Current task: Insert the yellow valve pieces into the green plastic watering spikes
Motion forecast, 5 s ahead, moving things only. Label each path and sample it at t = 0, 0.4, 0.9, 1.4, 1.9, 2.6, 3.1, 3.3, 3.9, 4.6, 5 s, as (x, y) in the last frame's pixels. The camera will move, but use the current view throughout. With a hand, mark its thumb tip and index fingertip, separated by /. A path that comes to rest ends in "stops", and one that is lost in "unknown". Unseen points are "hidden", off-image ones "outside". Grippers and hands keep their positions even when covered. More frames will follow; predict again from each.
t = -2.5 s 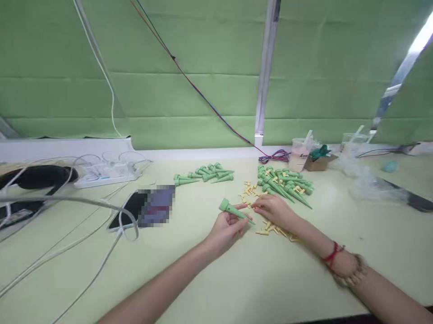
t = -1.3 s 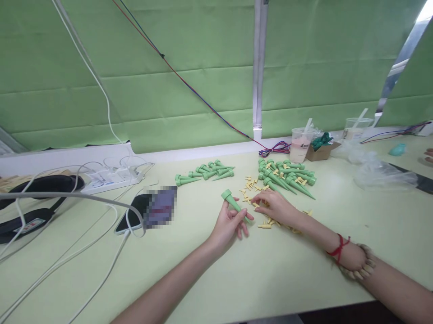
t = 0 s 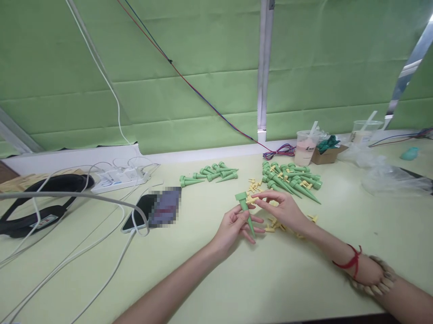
yellow valve piece: (252, 200) (254, 202) (255, 208) (253, 206) (253, 206) (254, 203) (255, 209) (254, 211) (255, 204) (255, 212) (257, 205)
left hand: (250, 209)/(256, 208) (252, 213)/(256, 212) (253, 217)/(254, 222) (252, 212)/(255, 217) (254, 215)/(257, 219) (254, 210)/(259, 215) (255, 216)/(256, 225) (251, 217)/(249, 229) (251, 211)/(258, 217) (254, 220)/(255, 224) (257, 218)/(257, 221)
right hand: (256, 200)/(251, 198) (257, 202)/(252, 202) (257, 209)/(257, 221) (255, 202)/(262, 219) (258, 206)/(260, 218) (258, 203)/(259, 211) (256, 208)/(261, 219) (255, 210)/(266, 220) (256, 208)/(254, 211) (254, 207)/(260, 225) (253, 207)/(255, 220)

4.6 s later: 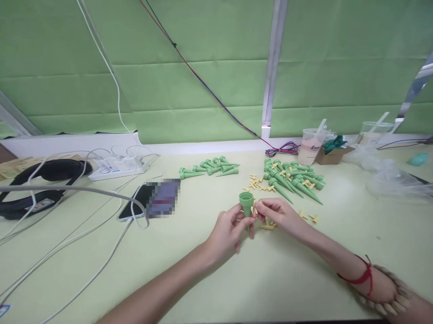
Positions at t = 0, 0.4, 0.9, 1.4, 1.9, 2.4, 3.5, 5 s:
green watering spike: (247, 208) (248, 207) (249, 208) (246, 205) (239, 201) (242, 202) (243, 203) (245, 204)
yellow valve piece: (255, 208) (257, 201) (258, 199) (262, 196) (266, 195) (256, 194) (253, 197) (254, 200)
left hand: (254, 217)/(254, 220) (257, 214)/(256, 217) (257, 209)/(259, 211) (255, 206)/(253, 211) (247, 200)/(248, 204) (247, 201)/(250, 208) (249, 205)/(252, 211) (252, 208)/(257, 214)
right hand: (255, 203)/(259, 222) (254, 203)/(255, 216) (263, 190)/(260, 207) (264, 212)/(262, 203) (264, 197)/(264, 195) (261, 196)/(259, 192) (257, 202)/(255, 194) (258, 197)/(266, 211)

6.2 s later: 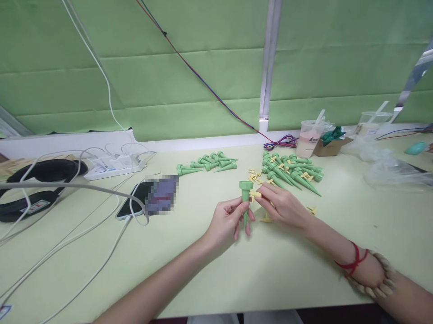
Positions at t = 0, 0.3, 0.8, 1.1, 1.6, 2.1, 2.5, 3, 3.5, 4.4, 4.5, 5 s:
green watering spike: (246, 199) (244, 196) (242, 193) (266, 187) (269, 180) stops
yellow valve piece: (255, 195) (256, 197) (252, 190) (274, 183) (279, 171) hidden hidden hidden hidden hidden hidden hidden
green watering spike: (228, 167) (228, 167) (228, 167) (228, 167) (228, 167) (225, 165) (236, 183) (232, 180) (235, 183) (228, 189) (226, 189) (229, 195)
yellow valve piece: hidden hidden hidden hidden (267, 220) (267, 220) (267, 220) (267, 220) (267, 220) (265, 220) (262, 217) (251, 195)
left hand: (252, 202)/(256, 215) (248, 204)/(251, 214) (249, 203)/(253, 201) (253, 209)/(253, 198) (232, 198)/(229, 187) (225, 173)/(228, 166) (224, 188)/(232, 184) (240, 190)/(237, 187) (241, 191)/(238, 188) (238, 191)/(235, 193) (236, 188)/(234, 195) (230, 186)/(234, 196)
right hand: (257, 198)/(261, 205) (256, 198)/(265, 212) (254, 197)/(253, 196) (262, 181)/(262, 174) (280, 180)/(273, 171) (264, 212)/(259, 190) (261, 198)/(257, 194) (269, 187)/(274, 189) (308, 221)/(297, 201) (269, 227)/(262, 217) (263, 221)/(259, 218) (253, 194)/(247, 193)

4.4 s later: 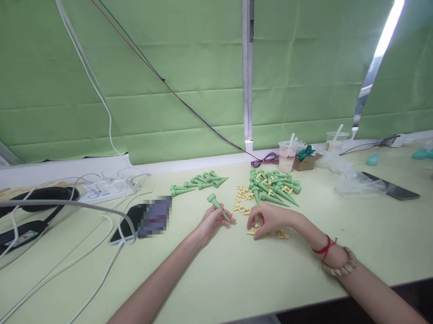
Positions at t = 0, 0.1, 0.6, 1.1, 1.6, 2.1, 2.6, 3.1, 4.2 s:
green watering spike: (218, 206) (216, 206) (218, 211) (226, 217) (228, 217) (220, 211) (227, 214) (229, 219) (230, 221)
yellow valve piece: (252, 232) (250, 230) (238, 211) (236, 209) (236, 208) (241, 203) (237, 207) (237, 209) (238, 216)
left hand: (228, 207)/(226, 209) (226, 205)/(225, 212) (221, 203)/(225, 213) (227, 208)/(237, 218) (229, 209)/(238, 216) (235, 213)/(230, 205) (243, 217)/(238, 214) (246, 221)/(239, 214) (243, 217)/(249, 220)
right hand: (256, 239)/(250, 231) (251, 234)/(249, 232) (240, 209)/(237, 209) (239, 210)/(239, 208) (240, 209)/(239, 208) (245, 203)/(242, 201) (244, 206)/(240, 204) (243, 210)/(239, 208) (239, 211)/(241, 218)

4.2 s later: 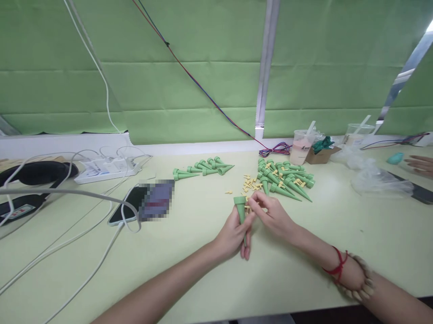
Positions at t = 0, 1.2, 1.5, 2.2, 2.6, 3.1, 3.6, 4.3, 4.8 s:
green watering spike: (242, 213) (237, 203) (238, 204) (238, 204) (240, 204) (237, 205) (240, 205) (242, 208) (236, 205)
left hand: (253, 208)/(257, 212) (238, 198)/(242, 220) (238, 197)/(244, 221) (238, 197)/(242, 226) (241, 203)/(245, 221) (237, 197)/(236, 232) (240, 204)/(246, 220) (241, 200)/(249, 231) (232, 193)/(243, 214)
right hand: (249, 202)/(250, 209) (247, 200)/(253, 216) (250, 206)/(251, 214) (246, 206)/(254, 213) (249, 205)/(260, 222) (249, 208)/(249, 206) (248, 202)/(260, 217) (252, 209)/(255, 214) (251, 209)/(249, 208)

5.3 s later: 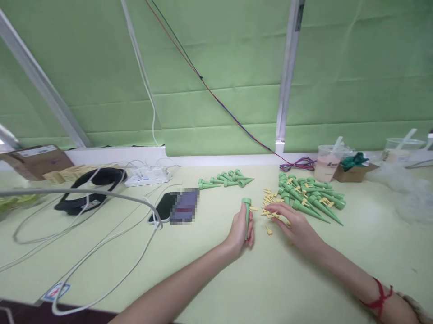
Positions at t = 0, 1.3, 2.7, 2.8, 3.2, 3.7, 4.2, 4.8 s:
green watering spike: (247, 214) (252, 214) (261, 221) stops
yellow valve piece: (254, 209) (262, 211) (269, 219) (270, 220) (270, 221) stops
left hand: (242, 201)/(252, 219) (249, 204)/(255, 225) (262, 213)/(266, 235) (262, 215)/(265, 236) (263, 215)/(265, 236) (265, 219)/(266, 239) (264, 219)/(269, 238) (262, 221)/(264, 242)
right hand: (273, 217)/(265, 211) (273, 207)/(269, 211) (270, 221)/(273, 230) (271, 218)/(278, 232) (270, 215)/(278, 233) (268, 223)/(271, 235) (274, 213)/(277, 239) (271, 219)/(274, 236)

